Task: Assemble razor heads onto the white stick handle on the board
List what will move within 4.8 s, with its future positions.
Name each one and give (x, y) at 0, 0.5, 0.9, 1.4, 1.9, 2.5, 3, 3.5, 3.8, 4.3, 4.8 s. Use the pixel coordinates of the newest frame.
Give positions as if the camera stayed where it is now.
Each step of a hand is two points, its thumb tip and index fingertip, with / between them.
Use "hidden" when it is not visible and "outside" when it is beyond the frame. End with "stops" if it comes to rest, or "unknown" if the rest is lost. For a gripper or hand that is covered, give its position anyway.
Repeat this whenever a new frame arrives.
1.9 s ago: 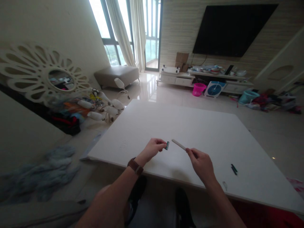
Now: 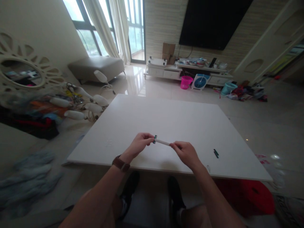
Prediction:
white stick brush: (164, 142) (164, 143) (170, 135) (168, 136) (164, 141) (169, 135) (165, 139) (169, 136) (168, 137) stops
right hand: (172, 144)/(174, 152) (171, 144)/(173, 151) (176, 139)/(177, 145) (175, 139)/(176, 145) stops

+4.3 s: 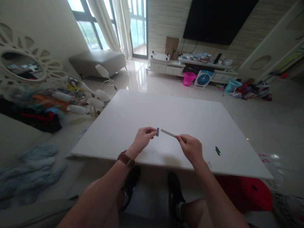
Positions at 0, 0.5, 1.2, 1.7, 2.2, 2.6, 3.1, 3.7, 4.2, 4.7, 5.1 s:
white stick brush: (169, 134) (170, 133) (172, 138) (165, 141) (163, 139) (162, 139) (166, 149) stops
green razor head: (158, 132) (157, 130) (161, 132) (163, 127) (153, 123) (157, 128) (169, 135) (181, 136) (182, 134) (178, 137) (259, 148)
left hand: (159, 132)/(159, 133) (158, 130)/(158, 131) (159, 131)/(158, 131) (161, 129)/(160, 128) (157, 127)/(155, 126) (160, 132)/(161, 130) (166, 137)/(166, 134) (171, 137)/(171, 137) (173, 137)/(171, 136) (172, 137)/(171, 135) (176, 140)/(175, 138)
right hand: (177, 136)/(177, 141) (177, 136)/(177, 141) (179, 143)/(177, 144) (172, 144)/(168, 144) (170, 145)/(169, 145) (162, 144)/(164, 143) (170, 134)/(168, 137) (172, 135)/(173, 135) (172, 135)/(173, 136) (172, 139)/(171, 137) (204, 136)/(202, 135)

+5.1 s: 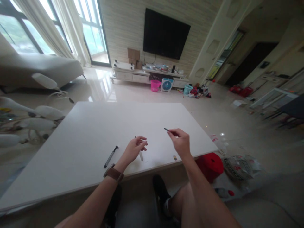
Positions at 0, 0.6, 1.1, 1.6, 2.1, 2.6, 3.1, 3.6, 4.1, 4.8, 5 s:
white stick brush: (141, 155) (141, 155) (141, 155) (141, 155) (141, 155) (141, 155) (141, 155) (141, 155) (137, 148) (140, 146) (140, 147)
black and grey razor handle: (111, 156) (111, 156) (111, 156) (111, 156) (111, 156) (111, 156) (111, 156) (114, 153) (117, 150) (124, 146) (121, 148)
green razor head: (167, 130) (183, 144) (182, 142) (183, 143) (186, 143) stops
left hand: (148, 141)/(147, 141) (142, 147)/(146, 143) (142, 146)/(146, 142) (143, 148)/(146, 144) (143, 148)/(147, 145) (143, 148)/(147, 145) (141, 148)/(143, 146) (120, 150)/(121, 148) (116, 155)/(117, 154) (121, 153)/(122, 152) (120, 154)/(120, 152)
right hand: (168, 132)/(167, 131) (185, 145)/(184, 146) (184, 144)/(184, 141) (186, 145)/(185, 142) (184, 143)/(184, 142) (188, 144)/(188, 142) (188, 143)/(188, 142) (149, 134)/(148, 132) (137, 142)/(136, 142) (140, 141)/(139, 138) (139, 143)/(138, 141)

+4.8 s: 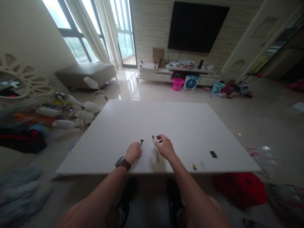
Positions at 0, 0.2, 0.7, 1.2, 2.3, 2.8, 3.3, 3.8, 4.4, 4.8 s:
green razor head: (212, 155) (212, 155) (212, 155) (212, 155) (199, 153) (186, 150) (167, 144) (164, 141) (160, 135) (160, 146)
right hand: (156, 142)/(156, 139) (156, 144)/(155, 141) (160, 141)/(159, 140) (161, 143)/(160, 143) (198, 154)/(197, 153) (184, 151)/(185, 152) (170, 147)/(166, 145) (167, 141)/(164, 140) (161, 139)/(161, 139) (160, 146)/(157, 146)

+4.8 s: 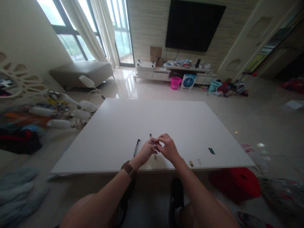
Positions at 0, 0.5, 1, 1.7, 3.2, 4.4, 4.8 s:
green razor head: (156, 142) (150, 134) (154, 143) (158, 136) (144, 132) (150, 133) (151, 138)
green razor head: (211, 151) (211, 151) (211, 151) hidden (147, 136) (157, 137) (157, 143)
left hand: (155, 151)/(157, 142) (153, 136)/(154, 137) (155, 141)/(155, 142) (157, 136)/(157, 137) (152, 131)/(156, 133) (159, 136)/(159, 134) (160, 140)/(160, 137)
right hand: (157, 143)/(154, 143) (156, 138)/(154, 135) (166, 141)/(165, 140) (200, 151)/(202, 150) (154, 137)/(154, 137) (163, 128)/(159, 128) (163, 130)/(158, 130)

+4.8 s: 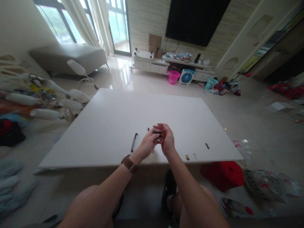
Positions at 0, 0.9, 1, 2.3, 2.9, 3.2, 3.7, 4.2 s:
green razor head: (160, 138) (162, 137) (162, 135) (165, 134) stops

